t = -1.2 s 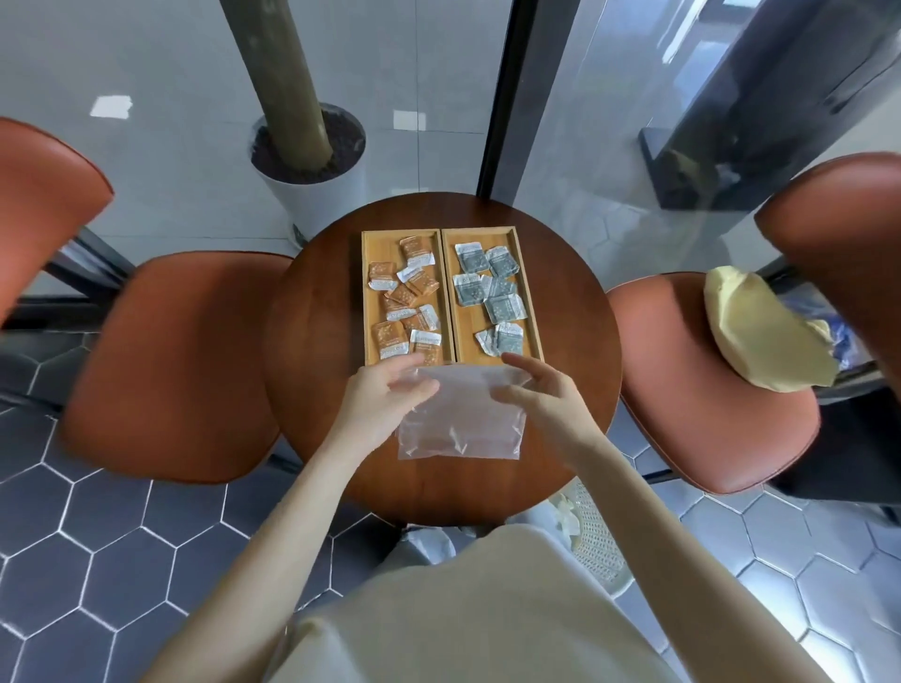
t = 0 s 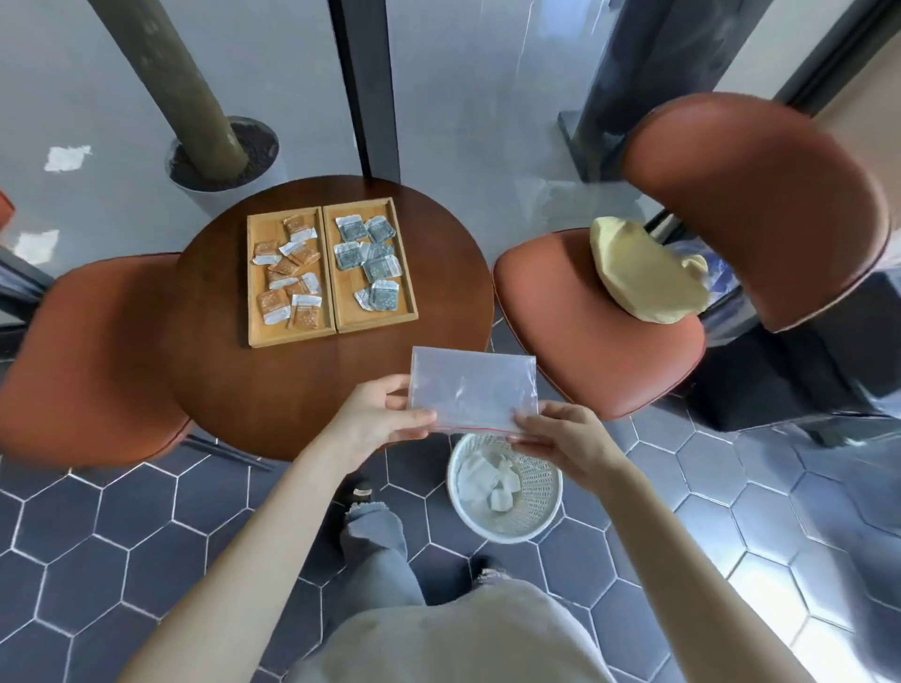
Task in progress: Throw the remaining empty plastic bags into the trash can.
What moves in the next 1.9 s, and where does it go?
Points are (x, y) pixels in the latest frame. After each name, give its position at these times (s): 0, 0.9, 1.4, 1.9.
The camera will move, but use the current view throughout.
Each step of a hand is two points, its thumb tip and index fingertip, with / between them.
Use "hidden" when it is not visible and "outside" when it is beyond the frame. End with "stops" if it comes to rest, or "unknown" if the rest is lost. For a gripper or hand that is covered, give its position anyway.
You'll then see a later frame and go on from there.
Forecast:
clear plastic zip bag: (473, 391) (541, 453) (501, 475) (492, 464)
left hand: (436, 423)/(432, 385) (471, 411)/(454, 375) (462, 412)/(440, 383) unknown
right hand: (513, 420)/(510, 417) (556, 477)/(561, 475) (514, 487)/(516, 486) (523, 462)/(519, 460)

